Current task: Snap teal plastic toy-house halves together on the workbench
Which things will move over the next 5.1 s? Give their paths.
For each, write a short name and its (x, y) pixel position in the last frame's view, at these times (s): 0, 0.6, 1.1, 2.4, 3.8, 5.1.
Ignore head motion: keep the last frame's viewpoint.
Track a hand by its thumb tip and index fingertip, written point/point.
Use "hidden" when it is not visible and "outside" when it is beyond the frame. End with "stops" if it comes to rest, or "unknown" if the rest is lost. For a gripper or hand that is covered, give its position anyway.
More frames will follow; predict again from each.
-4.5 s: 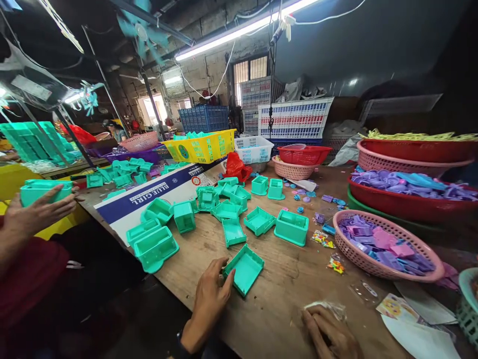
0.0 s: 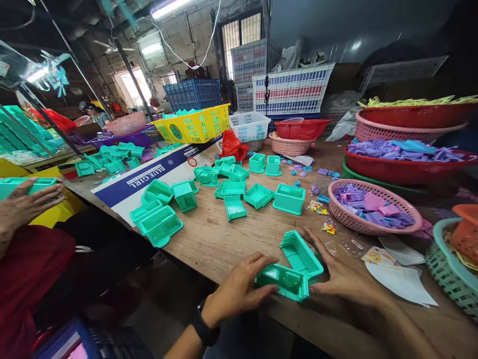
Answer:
teal toy-house front half: (282, 281) (244, 255) (256, 271) (261, 286) (262, 286) (255, 277)
teal toy-house back half: (301, 255) (286, 261) (280, 286) (283, 285) (283, 284) (273, 287)
left hand: (275, 288)/(277, 261) (258, 281)/(237, 237) (268, 306)/(253, 241) (271, 325)/(255, 251) (277, 327)/(256, 253) (290, 325)/(251, 257)
right hand: (305, 283)/(301, 227) (291, 293)/(278, 234) (283, 320)/(265, 249) (282, 318)/(277, 249) (281, 316)/(279, 249) (265, 316)/(280, 254)

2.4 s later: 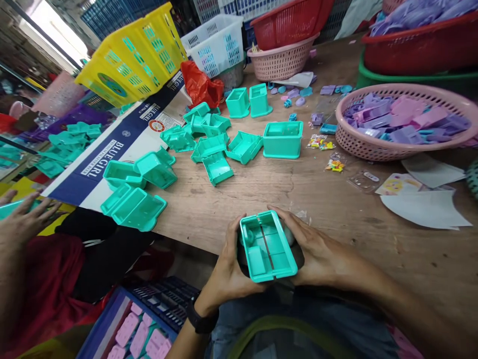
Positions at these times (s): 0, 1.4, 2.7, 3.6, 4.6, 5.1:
teal toy-house front half: (255, 249) (256, 250) (247, 246) (283, 248) (288, 238) (286, 230)
teal toy-house back half: (279, 244) (277, 245) (268, 248) (288, 268) (293, 263) (287, 262)
left hand: (270, 281)/(244, 216) (277, 284)/(245, 217) (288, 290)/(240, 224) (293, 300)/(264, 239) (296, 291)/(259, 228) (306, 288)/(260, 219)
right hand: (282, 272)/(268, 209) (280, 271)/(270, 210) (265, 273)/(273, 214) (314, 214)/(278, 227) (324, 208)/(293, 217) (292, 226)/(269, 226)

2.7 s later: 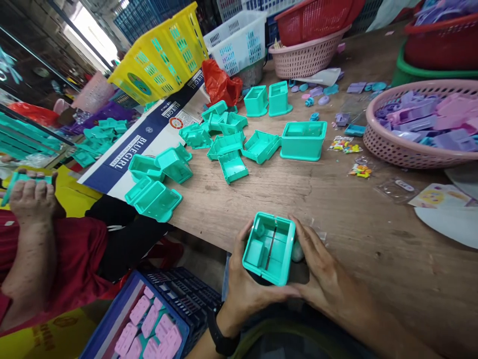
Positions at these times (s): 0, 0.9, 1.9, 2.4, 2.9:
teal toy-house front half: (258, 246) (297, 253) (302, 243) (301, 234) (305, 233)
teal toy-house back half: (282, 251) (304, 274) (308, 269) (303, 268) (309, 265)
left hand: (301, 296)/(253, 224) (306, 308)/(278, 242) (309, 298)/(274, 230) (322, 297)/(276, 221) (321, 294)/(290, 237)
right hand: (276, 276)/(289, 217) (337, 221)/(294, 231) (347, 215)/(311, 222) (313, 231)/(285, 229) (315, 224)/(290, 225)

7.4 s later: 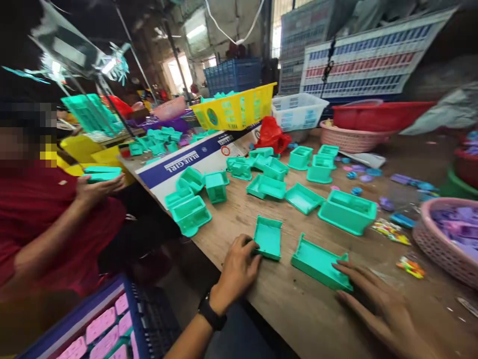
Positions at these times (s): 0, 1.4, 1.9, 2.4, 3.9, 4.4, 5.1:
teal toy-house front half: (240, 169) (239, 167) (237, 163) (306, 245) (284, 283) (286, 289) (286, 301)
teal toy-house back half: (321, 263) hidden hidden (376, 313) (355, 313) (346, 317) (331, 322)
teal toy-house back half: (267, 237) (274, 220) stops
left hand: (258, 255)/(261, 253) (242, 175)/(239, 170) (252, 160)/(248, 161) (288, 269)/(289, 271) (302, 338)/(274, 260) (298, 346)/(292, 260) outside/(289, 267)

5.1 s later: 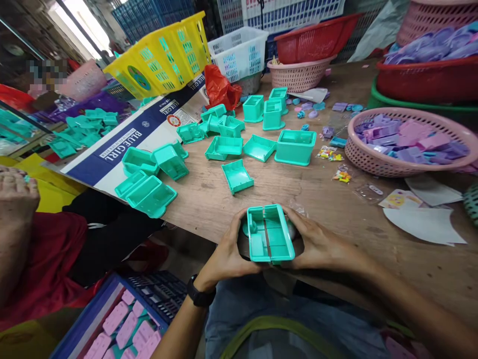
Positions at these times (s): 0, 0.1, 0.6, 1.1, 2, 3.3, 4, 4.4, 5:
teal toy-house front half: (258, 235) (258, 234) (257, 235) (257, 235) (258, 238) (289, 237) (286, 233) stops
teal toy-house back half: (281, 233) (281, 232) (280, 233) (281, 233) (279, 238) (293, 260) (292, 258) (287, 262) (286, 257)
left hand: (269, 268)/(252, 209) (270, 268)/(252, 209) (270, 266)/(252, 209) (272, 267)/(250, 209) (280, 280)/(256, 211) (297, 299)/(271, 234) (293, 281)/(265, 223) (311, 290)/(266, 206) (302, 262)/(291, 233)
right hand: (280, 260)/(272, 203) (280, 259)/(271, 203) (278, 260)/(274, 201) (278, 262)/(277, 201) (278, 265)/(281, 208) (304, 263)/(292, 224) (316, 289)/(296, 203) (304, 289)/(295, 214) (286, 239)/(274, 216)

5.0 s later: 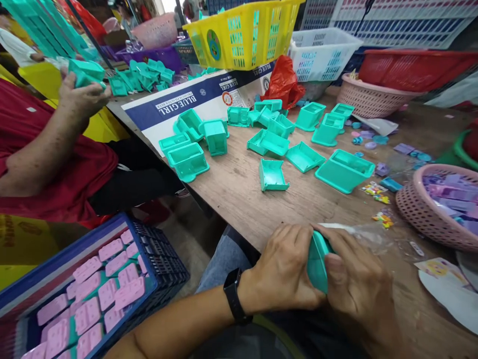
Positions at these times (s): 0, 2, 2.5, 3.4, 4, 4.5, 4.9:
teal toy-house front half: (329, 128) (329, 128) (329, 128) (329, 128) (329, 128) (345, 113) (358, 91)
teal toy-house back half: (326, 137) (326, 137) (326, 137) (326, 137) (326, 137) (339, 123) (350, 102)
teal toy-house front half: (321, 249) (316, 160) (338, 91) (319, 100) (319, 95) stops
teal toy-house back half: (317, 271) (301, 173) (329, 104) (314, 109) (314, 104) stops
left hand: (323, 282)/(319, 251) (300, 182)/(302, 138) (269, 147)/(273, 130) (270, 148)/(277, 138) (262, 145)/(269, 136) (263, 150)/(271, 139) (276, 132)/(284, 120)
right hand: (320, 255)/(308, 228) (316, 185)/(325, 140) (328, 92)/(344, 94) (315, 102)/(323, 103) (341, 110)/(346, 111) (353, 116)/(354, 114) (358, 88)/(363, 90)

